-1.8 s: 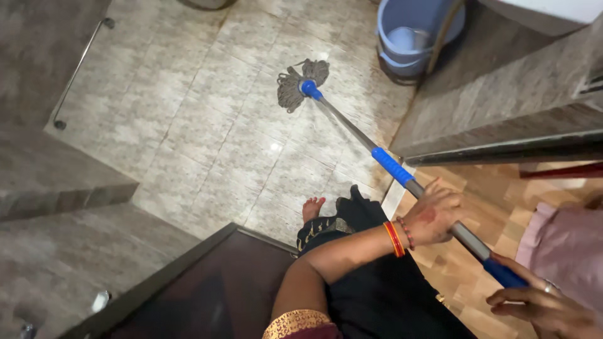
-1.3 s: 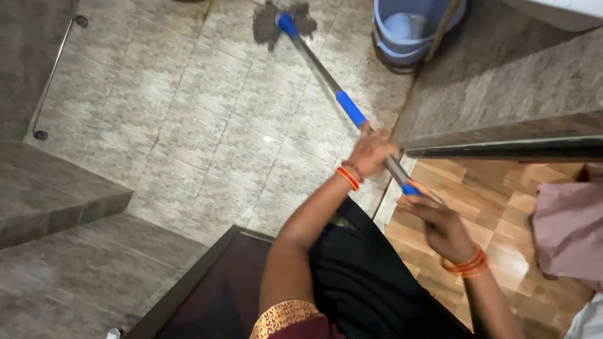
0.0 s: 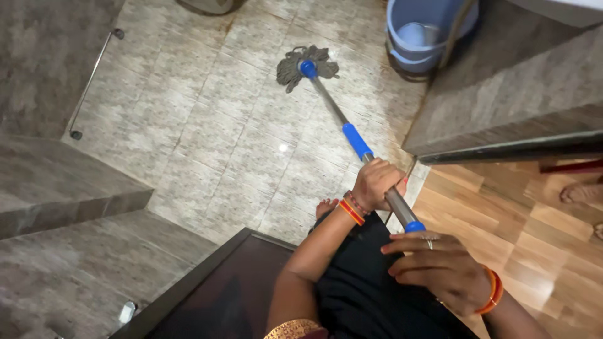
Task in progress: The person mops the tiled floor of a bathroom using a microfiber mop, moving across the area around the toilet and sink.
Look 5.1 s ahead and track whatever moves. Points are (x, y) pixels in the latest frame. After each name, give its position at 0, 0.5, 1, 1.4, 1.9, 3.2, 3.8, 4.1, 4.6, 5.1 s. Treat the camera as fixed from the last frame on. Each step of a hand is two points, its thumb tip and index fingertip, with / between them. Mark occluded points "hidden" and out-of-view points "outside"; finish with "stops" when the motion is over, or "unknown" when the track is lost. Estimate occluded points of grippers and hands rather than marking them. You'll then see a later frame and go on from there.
mop with blue and steel handle: (352, 135) (317, 73) (354, 132) (387, 170) (343, 102) (397, 147) (333, 86) (326, 95) (384, 161) (366, 139)
left hand: (402, 181)/(400, 179) (348, 118)/(351, 105) (396, 175)/(393, 170) (437, 212)/(423, 217) (382, 135)/(376, 137) (445, 179)/(433, 184) (364, 120)/(361, 120) (351, 140)/(355, 129) (432, 186)/(430, 182) (412, 166)/(402, 170)
right hand: (422, 277)/(404, 277) (368, 161)/(345, 160) (415, 239)/(403, 233) (468, 317)/(455, 317) (401, 195)/(382, 197) (494, 274)/(481, 265) (376, 166)/(371, 164) (374, 180)/(360, 171) (473, 276)/(465, 271) (435, 233)/(420, 238)

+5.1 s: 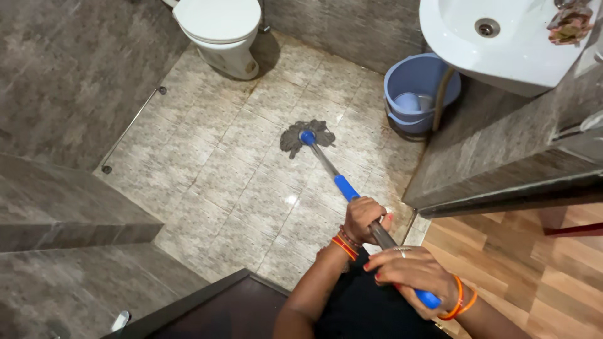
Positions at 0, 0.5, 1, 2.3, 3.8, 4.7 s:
mop with blue and steel handle: (345, 186) (317, 137) (354, 173) (372, 147) (362, 138) (392, 212)
left hand: (390, 214)/(381, 217) (343, 173)/(344, 166) (400, 204)/(390, 200) (384, 191)/(391, 185) (382, 190)/(380, 187) (436, 260)/(427, 261)
right hand: (400, 277)/(384, 280) (346, 212)/(337, 210) (405, 256)/(396, 252) (383, 236)/(381, 225) (374, 222)/(375, 215) (434, 335)/(422, 332)

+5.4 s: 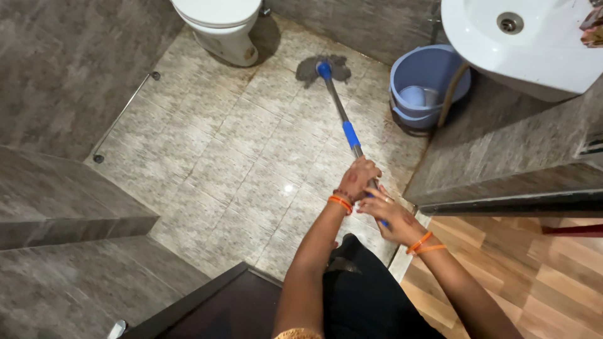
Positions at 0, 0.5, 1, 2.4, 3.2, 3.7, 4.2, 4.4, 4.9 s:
mop with blue and steel handle: (351, 133) (358, 146) (417, 235) (351, 159) (346, 164) (323, 140) (367, 211) (375, 246) (321, 173)
left hand: (375, 185)/(376, 178) (382, 200)/(388, 191) (465, 281)/(459, 277) (383, 210)/(385, 204) (389, 207)/(384, 207) (348, 189)/(352, 183) (421, 259)/(413, 249) (436, 278)/(425, 277) (366, 207)/(360, 209)
right hand: (380, 218)/(361, 213) (395, 241)/(376, 240) outside (394, 258)/(381, 243) (408, 262)/(379, 257) (359, 230)/(346, 220) (450, 320)/(431, 315) outside (381, 261)/(367, 256)

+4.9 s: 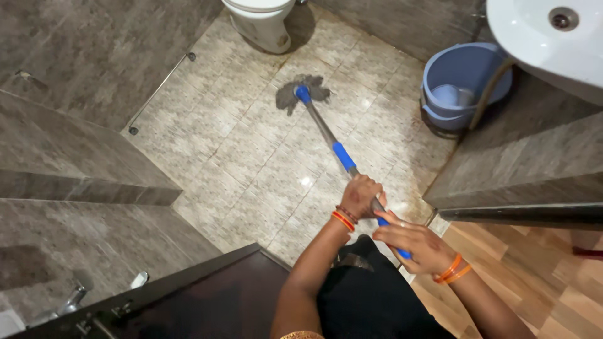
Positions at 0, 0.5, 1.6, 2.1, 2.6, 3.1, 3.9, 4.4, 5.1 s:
mop with blue and steel handle: (343, 155) (325, 154) (290, 159) (285, 149) (380, 201) (434, 173) (443, 177) (446, 196) (416, 150)
left hand: (383, 195)/(377, 196) (357, 196)/(354, 194) (333, 198)/(328, 195) (334, 178)/(327, 173) (459, 258)/(442, 247) (475, 231)/(459, 225) (455, 234)/(457, 225) (481, 264)/(463, 263) (413, 214)/(420, 208)
right hand: (391, 245)/(378, 238) (369, 246)/(349, 237) (349, 239)/(325, 235) (330, 215)/(330, 207) (479, 306)/(469, 293) (456, 270)/(444, 267) (441, 288)/(448, 279) (452, 310)/(451, 307) (401, 245)/(401, 238)

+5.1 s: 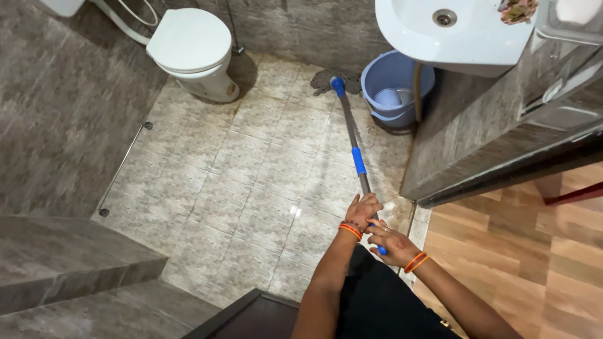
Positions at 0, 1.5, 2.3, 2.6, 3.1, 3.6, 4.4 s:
mop with blue and steel handle: (358, 158) (383, 169) (368, 163) (351, 147) (406, 196) (567, 319) (372, 216)
left hand: (377, 216)/(381, 209) (430, 214)/(425, 212) (416, 201)/(412, 199) (389, 187)/(390, 182) (446, 232)/(446, 228) outside (427, 245)/(411, 229)
right hand: (372, 250)/(369, 243) (444, 255)/(422, 245) (443, 245)/(419, 237) (416, 218)/(406, 216) (492, 274)/(471, 275) outside (466, 263)/(463, 269)

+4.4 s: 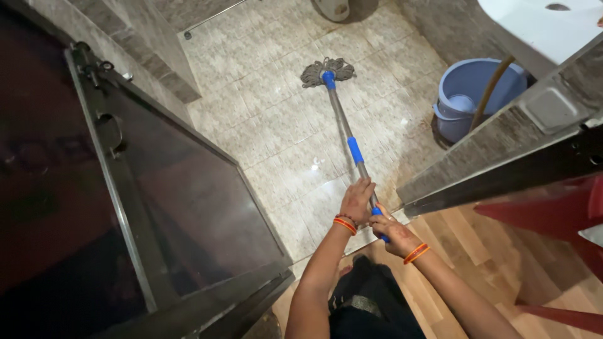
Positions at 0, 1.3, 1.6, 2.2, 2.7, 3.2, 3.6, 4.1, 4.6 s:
mop with blue and steel handle: (354, 149) (414, 258) (385, 184) (450, 307) (427, 277) (374, 174) (413, 228) (452, 305) (364, 185)
left hand: (374, 208)/(373, 185) (459, 327)/(445, 322) (409, 252)/(405, 240) outside outside (396, 235)/(398, 229) (443, 300)/(443, 288) outside (372, 219)/(379, 215)
right hand: (389, 239)/(382, 237) outside (404, 287)/(392, 273) outside outside (386, 264)/(384, 244) (442, 334)/(434, 316) outside (386, 283)/(373, 273)

